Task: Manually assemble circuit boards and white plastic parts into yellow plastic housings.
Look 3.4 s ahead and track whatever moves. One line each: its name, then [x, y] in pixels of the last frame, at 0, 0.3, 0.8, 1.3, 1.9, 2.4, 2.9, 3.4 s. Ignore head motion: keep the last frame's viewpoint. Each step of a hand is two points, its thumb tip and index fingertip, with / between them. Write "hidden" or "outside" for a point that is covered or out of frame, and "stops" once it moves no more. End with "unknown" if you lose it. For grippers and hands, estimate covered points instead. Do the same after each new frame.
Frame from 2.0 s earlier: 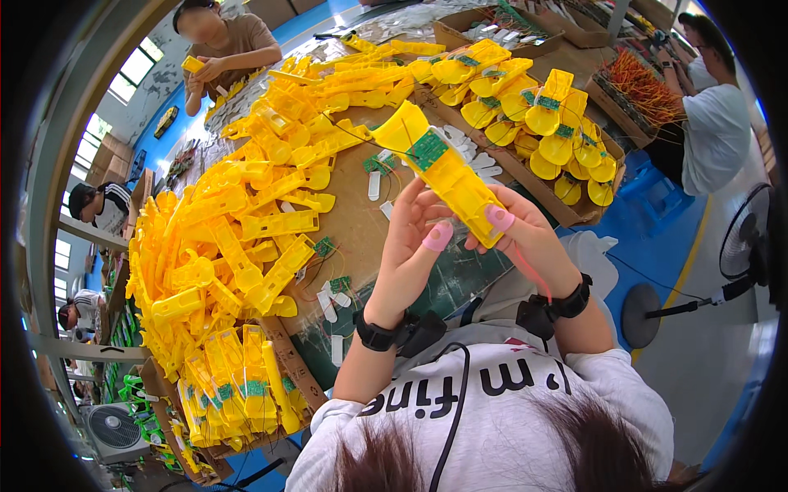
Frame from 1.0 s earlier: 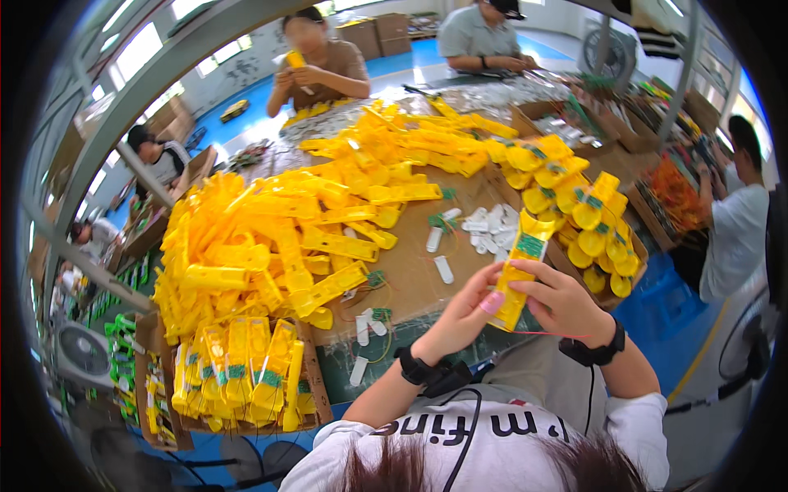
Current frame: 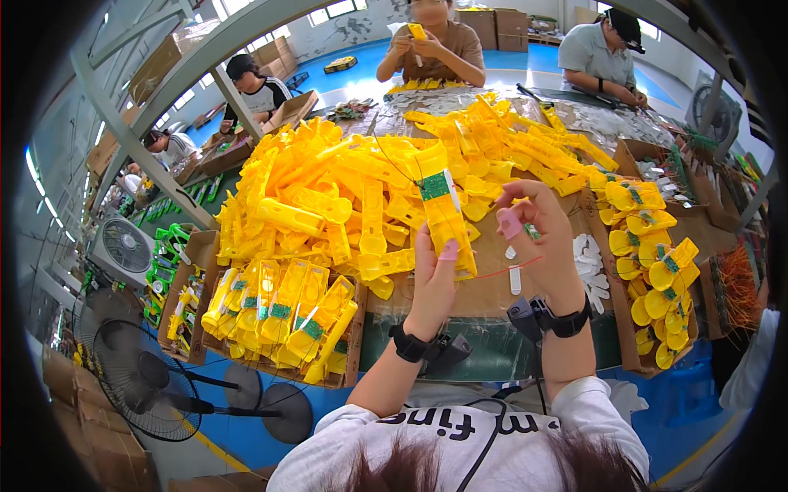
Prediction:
yellow housing with green circuit board: [443, 209] [441, 191] [492, 172] [454, 166] [467, 161] [516, 183] [676, 173] [667, 228]
left hand: [451, 242]/[447, 220] [426, 218]/[452, 193] [469, 189]/[504, 201] [436, 171]/[474, 168] [482, 205]/[442, 152] [517, 237]/[490, 180] [499, 234]/[481, 176] [475, 228]/[460, 178]
right hand: [507, 212]/[504, 215] [508, 211]/[501, 221] [497, 235]/[513, 180] [473, 252]/[475, 205] [527, 222]/[521, 240] [519, 205]/[510, 186] [682, 177]/[672, 175] [683, 223]/[677, 215]

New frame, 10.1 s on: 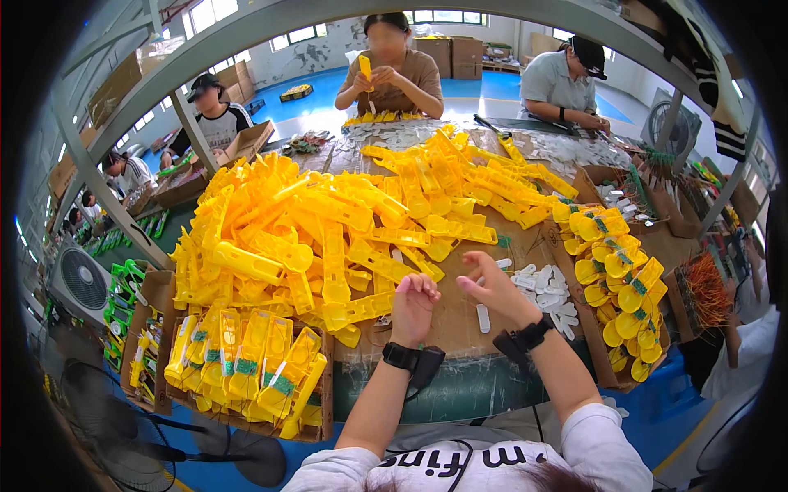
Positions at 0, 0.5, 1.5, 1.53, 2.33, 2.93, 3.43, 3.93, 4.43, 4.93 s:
empty yellow plastic housing: hidden hidden [423, 285] [418, 278] [479, 296] [462, 297] stops
cardboard tray of stacked yellow housings: [612, 285] [612, 285] [612, 285] [612, 285] [612, 285] [612, 285] [617, 300] [618, 310] [616, 337] [617, 330]
left hand: [402, 277]/[413, 289] [416, 277]/[433, 289] [450, 301]/[435, 280] [444, 297]/[432, 278] [477, 313]/[473, 310] [571, 290]/[557, 272] [583, 299]/[577, 291] [582, 324]/[573, 322] [584, 369]/[565, 345] [582, 372]/[582, 352]
right hand: [469, 270]/[464, 269] [429, 248]/[430, 240] [501, 296]/[505, 277] [506, 295]/[508, 278] [527, 333]/[524, 329] [673, 394]/[671, 391] [654, 349]/[653, 341] [652, 374]/[652, 362] [657, 406]/[646, 389] [649, 393]/[645, 373]

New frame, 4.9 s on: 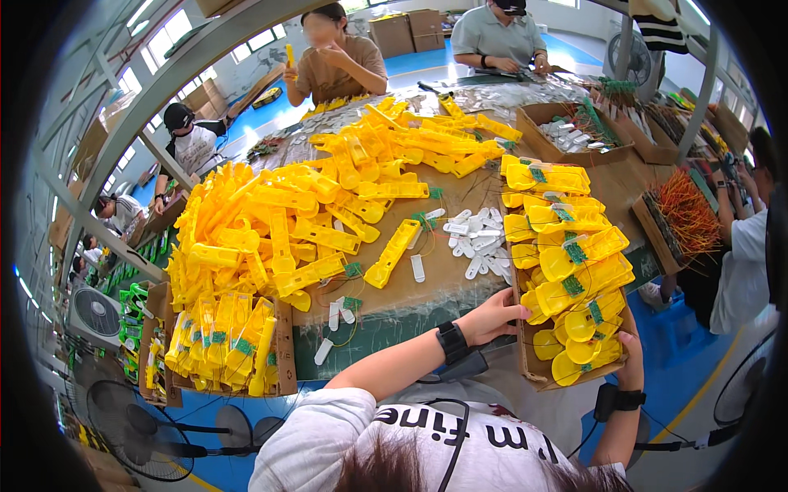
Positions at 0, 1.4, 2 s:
cardboard tray of stacked yellow housings: [566, 264] [316, 150] [311, 149]
left hand: [529, 313]/[533, 293] [273, 176]/[277, 181] [210, 200]/[206, 199]
right hand: [624, 335]/[620, 312] [373, 141]/[364, 134] [360, 144]/[353, 138]

